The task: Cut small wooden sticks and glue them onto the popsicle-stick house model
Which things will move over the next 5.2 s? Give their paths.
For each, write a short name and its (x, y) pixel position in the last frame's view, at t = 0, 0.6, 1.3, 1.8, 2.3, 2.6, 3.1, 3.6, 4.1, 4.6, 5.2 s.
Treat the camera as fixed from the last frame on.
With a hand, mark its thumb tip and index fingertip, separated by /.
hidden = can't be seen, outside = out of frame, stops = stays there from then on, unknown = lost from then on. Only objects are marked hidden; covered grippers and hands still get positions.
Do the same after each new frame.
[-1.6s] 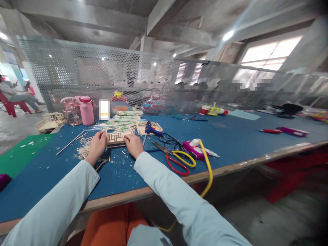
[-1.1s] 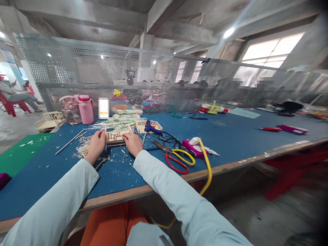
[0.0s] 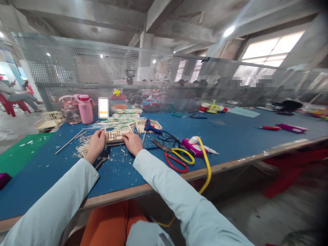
short wooden stick: hidden hidden hidden hidden hidden hidden hidden (81, 118) (125, 138) (124, 138) (123, 141)
left hand: (105, 132)/(106, 132) (83, 144)/(80, 145) (73, 135)/(73, 135) (81, 136)/(84, 136) (89, 135)/(91, 134) (96, 136)/(96, 137) (97, 132)/(101, 133) (88, 119)/(89, 117) (127, 137)/(128, 136) (125, 136)/(122, 134) (126, 140)/(124, 140)

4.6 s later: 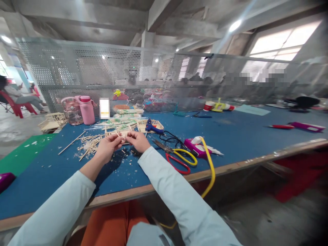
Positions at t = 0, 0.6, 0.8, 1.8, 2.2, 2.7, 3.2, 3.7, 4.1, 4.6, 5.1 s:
blue-handled cutting pliers: hidden hidden hidden hidden hidden hidden hidden (143, 156) (145, 155) (143, 132) (142, 144)
short wooden stick: (124, 138) (123, 141) (123, 142) (122, 141) (123, 137) (125, 139) (122, 140) (122, 141) (123, 143) (131, 143) (133, 147)
left hand: (124, 137)/(122, 134) (126, 140)/(124, 140) (126, 141)/(125, 142) (129, 146)/(126, 146) (129, 146)/(122, 135) (125, 143)/(123, 137) (127, 146)/(124, 137) (129, 144)/(126, 143) (129, 144)/(127, 143) (132, 144)/(132, 144) (136, 151)/(139, 152)
right hand: (125, 137)/(126, 141) (123, 142)/(123, 146) (123, 143)/(123, 146) (122, 142)/(123, 142) (124, 136)/(126, 138) (124, 136)/(128, 140) (121, 141)/(124, 145) (139, 131)/(138, 134) (155, 162)/(158, 162) (149, 139)/(154, 147) (136, 148)/(135, 144)

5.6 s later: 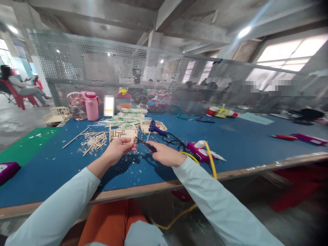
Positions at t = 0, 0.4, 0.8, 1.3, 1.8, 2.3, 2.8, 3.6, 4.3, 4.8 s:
blue-handled cutting pliers: (146, 145) (145, 145) (144, 147) (144, 148) (144, 150) (145, 148) (139, 155) (157, 149) (166, 148) (166, 148)
left hand: (138, 143)/(136, 143) (137, 144)/(135, 144) (139, 147)/(136, 149) (140, 149)/(135, 150) (139, 150)/(136, 156) (141, 151)/(138, 154) (132, 138)/(129, 137) (134, 141)/(130, 134) (135, 146)/(126, 132) (134, 145)/(128, 132)
right hand: (156, 156)/(143, 147) (156, 157)/(141, 145) (154, 158)/(139, 152) (149, 156)/(139, 153) (146, 156)/(141, 153) (149, 153)/(144, 149) (138, 160)/(145, 156) (154, 154)/(158, 149) (129, 143)/(128, 147) (130, 141)/(129, 142)

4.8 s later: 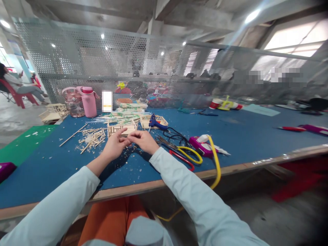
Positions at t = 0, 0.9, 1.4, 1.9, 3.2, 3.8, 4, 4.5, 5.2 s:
short wooden stick: (128, 137) (125, 131) (125, 128) (126, 128) (126, 128) (126, 127) (126, 128) hidden hidden
left hand: (133, 141)/(127, 128) (116, 126)/(116, 120) (125, 132)/(128, 121) (125, 128)/(128, 122) (125, 128)/(129, 120) (121, 123)/(128, 119) stops
right hand: (129, 137)/(128, 138) (127, 131)/(127, 135) (127, 132)/(126, 134) (127, 133)/(125, 130) (128, 133)/(125, 132) (127, 133)/(125, 130) (127, 133)/(125, 132) (131, 129)/(129, 129) (125, 133)/(124, 135)

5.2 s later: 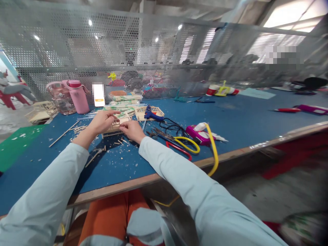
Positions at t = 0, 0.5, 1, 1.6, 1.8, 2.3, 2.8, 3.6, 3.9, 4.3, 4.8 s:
thin wooden stick: hidden hidden hidden hidden hidden (90, 119) (107, 121) (115, 130) stops
left hand: (113, 118)/(121, 112) (89, 116)/(92, 109) (77, 118)/(79, 115) (90, 125)/(90, 127) (97, 123)/(93, 126) (90, 123)/(89, 123) (107, 120)/(107, 119) (115, 127)/(115, 129) (115, 125)/(116, 128) (116, 125)/(116, 129) (116, 127)/(116, 131)
right hand: (119, 128)/(119, 130) (119, 127)/(119, 130) (120, 127)/(120, 130) (121, 127)/(121, 131) (121, 127)/(121, 130) (120, 127)/(120, 130) (121, 123)/(119, 127) (115, 132)/(117, 138) (114, 134)/(115, 138) (115, 132)/(115, 135) (117, 135)/(117, 131)

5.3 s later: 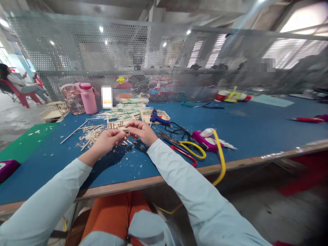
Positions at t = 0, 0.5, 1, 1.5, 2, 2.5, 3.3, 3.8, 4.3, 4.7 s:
thin wooden stick: (125, 131) (125, 133) (125, 132) (126, 132) (126, 134) (127, 139) (130, 136) (123, 128) (124, 130) (125, 139)
left hand: (128, 133)/(126, 138) (130, 138)/(128, 143) (129, 136)/(127, 142) (131, 138)/(130, 143) (132, 138)/(130, 143) (126, 132)/(127, 127) (126, 131)/(126, 130) (122, 127)/(125, 128) (123, 129)/(123, 134) (127, 142)/(129, 138)
right hand: (127, 129)/(125, 128) (126, 135)/(124, 133) (124, 133)/(124, 132) (126, 127)/(127, 130) (126, 129)/(131, 127) (125, 131)/(133, 126) (125, 128)/(128, 129) (126, 127)/(127, 129) (124, 130)/(128, 132) (126, 140)/(126, 140)

